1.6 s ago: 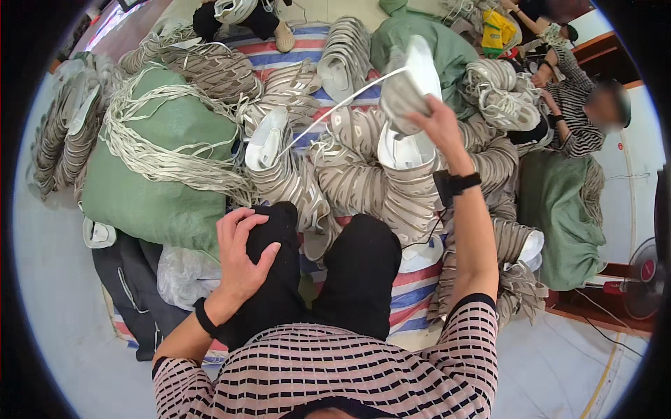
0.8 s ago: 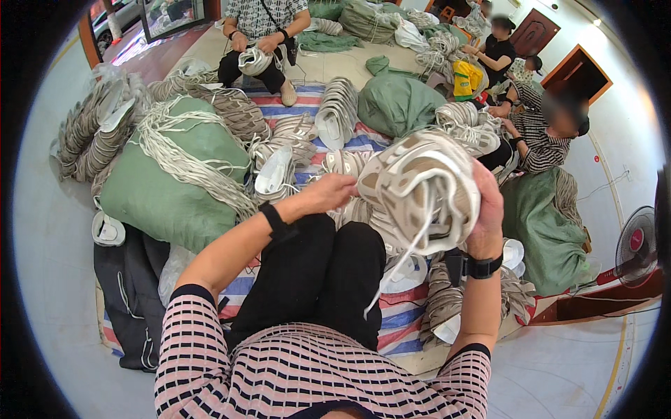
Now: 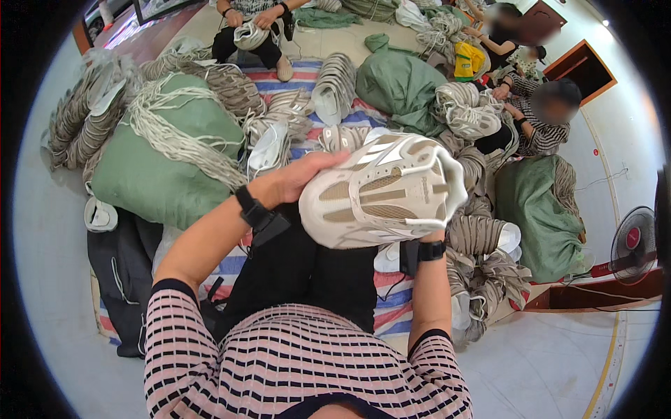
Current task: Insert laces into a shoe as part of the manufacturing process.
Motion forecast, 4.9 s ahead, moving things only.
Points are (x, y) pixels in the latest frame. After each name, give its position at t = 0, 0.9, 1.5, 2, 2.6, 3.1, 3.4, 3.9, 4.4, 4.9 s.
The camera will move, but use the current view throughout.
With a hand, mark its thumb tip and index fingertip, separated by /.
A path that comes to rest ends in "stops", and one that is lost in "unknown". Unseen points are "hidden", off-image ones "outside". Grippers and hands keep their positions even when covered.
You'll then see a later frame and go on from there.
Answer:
beige and white shoe uppers: (382, 192) (360, 230) (356, 228) (347, 229) (335, 232) (347, 231) stops
flat cream shoelace: hidden hidden hidden hidden hidden (268, 153) (413, 204) (381, 235) (362, 235) (354, 219)
left hand: (341, 151)/(357, 164) (324, 228)/(333, 230) (362, 254)/(354, 202) (241, 150)/(240, 150) (182, 138)/(183, 134) (327, 161)/(329, 151) (309, 165)/(312, 165) (280, 203)/(272, 206) (325, 222)/(318, 223) (358, 216)/(351, 215)
right hand: (447, 179)/(448, 158) (383, 181)/(376, 178) (377, 173)/(364, 174) (369, 172)/(354, 178) (359, 178)/(346, 181) (340, 179)/(335, 162) (481, 223)/(477, 237) (504, 262)/(506, 260) (402, 244)/(398, 248) (361, 211)/(349, 206)

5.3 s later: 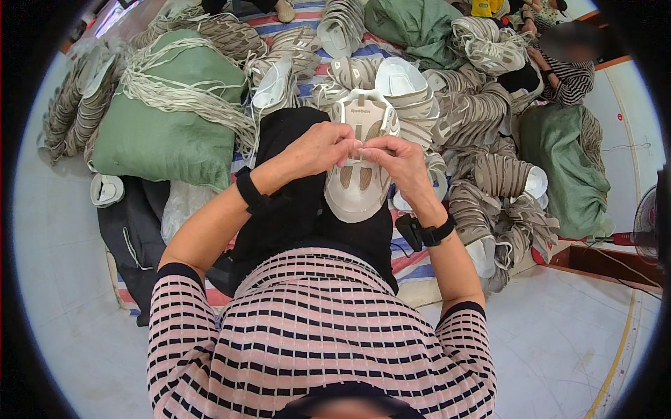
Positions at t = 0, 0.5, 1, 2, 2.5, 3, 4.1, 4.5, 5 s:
flat cream shoelace: (358, 150) (363, 153) (359, 160) (360, 160) (358, 156) (314, 155) (304, 129) (291, 128) (353, 141)
left hand: (355, 145)/(347, 154) (357, 140)/(345, 134) (352, 149)/(342, 137) (347, 154)/(350, 145) (342, 151)/(342, 143) (76, 185)/(78, 187) (278, 54)/(283, 66) (294, 60)/(301, 71) (363, 50)/(372, 55)
right hand: (367, 154)/(364, 149) (381, 154)/(382, 152) (374, 158)/(375, 156) (374, 156)/(374, 151) (368, 159)/(368, 150) (443, 210)/(442, 202) (481, 66)/(463, 68) (608, 88)/(564, 12) (386, 42)/(376, 49)

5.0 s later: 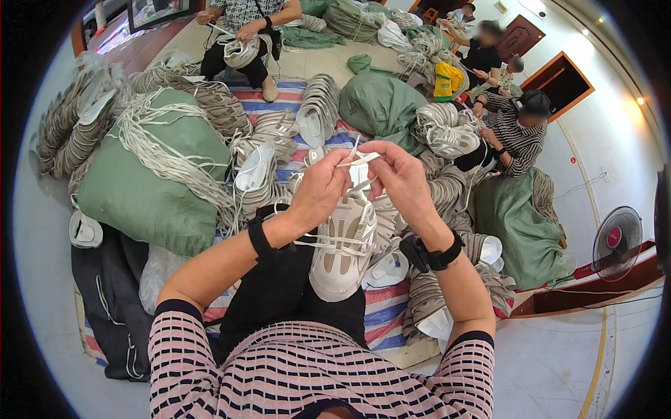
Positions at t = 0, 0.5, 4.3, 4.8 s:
left hand: (350, 161)/(356, 164) (349, 171)/(361, 182) (349, 259)/(327, 215) (349, 222)/(351, 224)
right hand: (370, 156)/(361, 161) (360, 173)/(356, 190) unknown

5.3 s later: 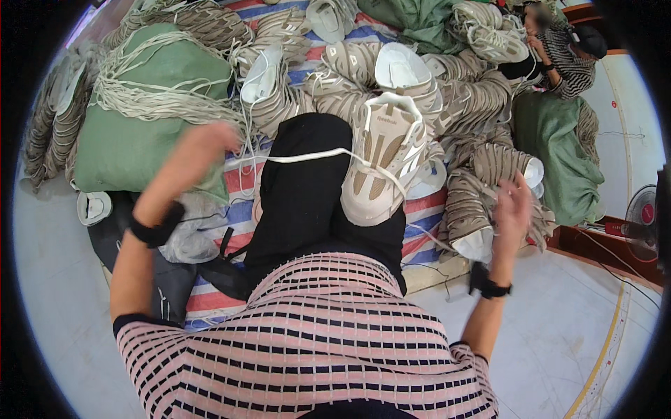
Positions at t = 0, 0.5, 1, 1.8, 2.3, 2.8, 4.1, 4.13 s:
flat cream shoelace: (351, 155) (308, 190) (307, 155) (355, 173) (292, 172) (354, 170) (353, 177) (355, 177)
left hand: (227, 141)/(230, 150) (237, 183)/(229, 199) (372, 205)/(380, 177) (352, 167)/(346, 166) (356, 166)/(348, 160) (356, 162)/(358, 134) (356, 172)/(349, 159) (356, 171)/(348, 158)
right hand: (499, 195)/(516, 173) (374, 218)/(371, 232) (368, 201)/(367, 212) (379, 162)/(367, 162) (383, 159)/(366, 156) (376, 165)/(362, 155) (365, 163)/(365, 164) (366, 163)/(366, 163)

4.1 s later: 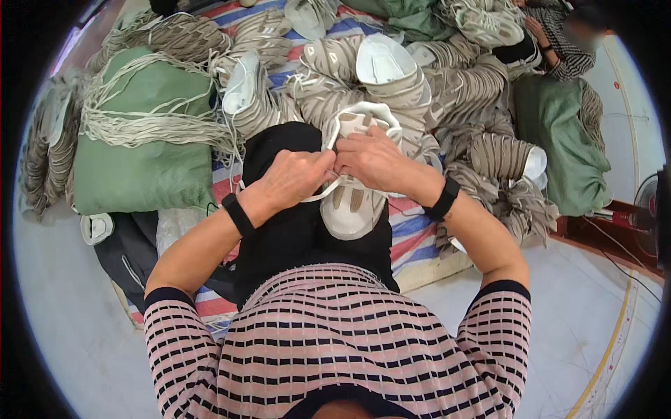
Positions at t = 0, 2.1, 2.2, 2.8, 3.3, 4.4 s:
beige and white shoe uppers: (356, 175) (356, 162) (355, 162) (351, 162) stops
flat cream shoelace: (335, 185) (363, 172) (364, 173) (356, 169) (335, 160) (358, 181)
left hand: (336, 179)/(327, 166) (348, 164)/(344, 153) (347, 164)/(341, 153) (149, 118)/(158, 122) (246, 144)/(242, 153) (352, 171)/(349, 162)
right hand: (347, 170)/(346, 170) (425, 168)/(412, 173) (405, 177)/(387, 185) (509, 262)/(508, 258) (502, 282)/(507, 275) (379, 171)/(371, 168)

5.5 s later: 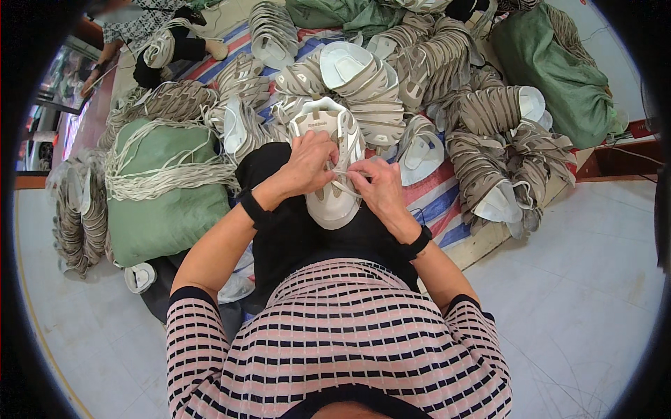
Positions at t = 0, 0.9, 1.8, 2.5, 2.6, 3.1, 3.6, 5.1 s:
flat cream shoelace: (342, 180) (337, 179) (343, 177) (348, 168) (348, 168) (344, 173) (343, 165) (341, 167)
left hand: (331, 178)/(331, 164) (331, 176)/(335, 164) (332, 171)/(337, 161) (338, 157)/(346, 153) (338, 160)/(345, 157) (341, 164)/(346, 159) (336, 148)/(342, 144) (332, 156)/(332, 149)
right hand: (353, 174)/(356, 171) (343, 175)/(347, 178) (342, 172)/(343, 141) (349, 165)/(352, 152) (351, 167)/(355, 154) (352, 172)/(355, 160) (358, 168)/(358, 156) (361, 170)/(352, 162)

